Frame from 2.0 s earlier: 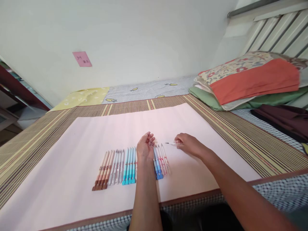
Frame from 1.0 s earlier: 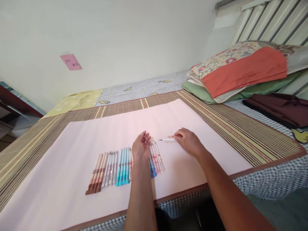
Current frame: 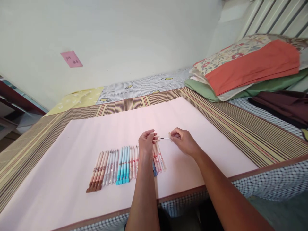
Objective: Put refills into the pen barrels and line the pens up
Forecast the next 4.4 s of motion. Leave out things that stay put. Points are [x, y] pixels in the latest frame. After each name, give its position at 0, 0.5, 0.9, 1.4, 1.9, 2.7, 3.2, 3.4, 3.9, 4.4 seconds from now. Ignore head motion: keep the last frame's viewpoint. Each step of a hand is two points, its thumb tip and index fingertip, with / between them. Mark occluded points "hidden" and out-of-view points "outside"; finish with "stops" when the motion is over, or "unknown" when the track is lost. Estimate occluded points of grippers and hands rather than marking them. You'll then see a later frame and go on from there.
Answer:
thin white pen refill: [167, 139] [167, 139] [167, 138] [173, 137] [181, 144] [176, 144] [173, 140] [172, 138] [169, 139] [169, 140]
pale pink pen tip section: [170, 135] [164, 135] [148, 133] [151, 137] [163, 141] [164, 142] [157, 135] stops
left hand: [155, 132]/[154, 131] [167, 134]/[165, 132] [143, 129]/[145, 132] [149, 127]/[151, 132] [165, 138]/[166, 142] [167, 143]/[171, 146] [157, 130]/[158, 131] [152, 128]/[151, 129] stops
right hand: [170, 137]/[171, 138] [165, 137]/[163, 138] [173, 138]/[171, 140] [178, 139]/[177, 140] [188, 146]/[184, 147] [185, 145]/[181, 147] [179, 143]/[177, 144] [177, 142]/[175, 143] stops

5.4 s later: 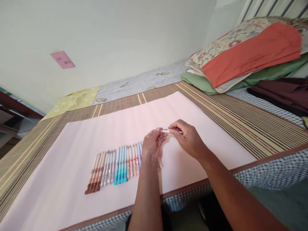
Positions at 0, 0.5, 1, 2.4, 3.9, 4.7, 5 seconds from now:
thin white pen refill: [172, 132] [171, 131] [152, 122] [161, 124] [164, 125] hidden hidden
pale pink pen tip section: [165, 131] [163, 132] [147, 128] [153, 129] [154, 129] [158, 128] [156, 128]
pink patterned pen barrel: [171, 133] [171, 133] [171, 133] [179, 123] [183, 116] [176, 121] [174, 122]
left hand: [160, 127]/[162, 129] [168, 131]/[166, 128] [146, 128]/[148, 127] [150, 129]/[152, 129] [153, 127]/[153, 129] [157, 128]/[156, 126] [159, 129]/[155, 124]
right hand: [171, 129]/[169, 131] [173, 122]/[170, 122] [180, 130]/[176, 129] [177, 126]/[177, 124] [182, 119]/[183, 117] [174, 124]/[175, 124] [174, 123]/[175, 125]

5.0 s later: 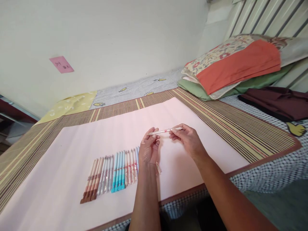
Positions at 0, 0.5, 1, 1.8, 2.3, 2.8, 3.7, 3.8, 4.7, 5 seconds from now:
pale pink pen tip section: [154, 133] [154, 134] [155, 134] [151, 136] [151, 134] [151, 131] [149, 131] [145, 134] stops
pink patterned pen barrel: [172, 130] [170, 131] [170, 132] [166, 135] [164, 135] [166, 143] [163, 141] [158, 141] [156, 142] [158, 144]
left hand: [157, 134]/[153, 129] [152, 131]/[153, 133] [152, 131]/[152, 130] [152, 132]/[153, 135] [156, 134]/[152, 130] [157, 134]/[152, 128] [151, 132]/[148, 130] [147, 133]/[145, 132] [146, 133]/[145, 131] [149, 134]/[147, 130]
right hand: [172, 129]/[173, 130] [170, 130]/[171, 131] [169, 131]/[169, 132] [165, 136]/[165, 133] [166, 133]/[169, 140] [165, 134]/[164, 145] [166, 137]/[161, 142] [167, 139]/[159, 138] [163, 148]/[156, 140] [162, 144]/[158, 144]

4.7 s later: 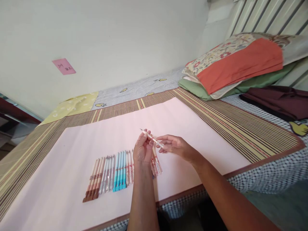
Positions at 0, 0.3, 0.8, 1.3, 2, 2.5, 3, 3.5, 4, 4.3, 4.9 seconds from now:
pale pink pen tip section: [145, 132] [147, 133] [155, 137] [156, 146] stops
pink patterned pen barrel: [157, 142] [158, 144] [163, 148] [163, 156] [161, 161] stops
left hand: [147, 133]/[146, 131] [149, 134]/[148, 130] [142, 132]/[139, 131] [138, 133]/[139, 133] [141, 132]/[142, 133] [142, 132]/[143, 133] [150, 145]/[154, 144] [150, 145]/[154, 140] [147, 143]/[152, 139] [148, 143]/[152, 139] [149, 144]/[155, 141]
right hand: [163, 148]/[157, 140] [162, 144]/[159, 144] [163, 152]/[162, 148] [165, 161]/[162, 153] [164, 163]/[160, 157] [164, 163]/[161, 158] [165, 163]/[161, 159] stops

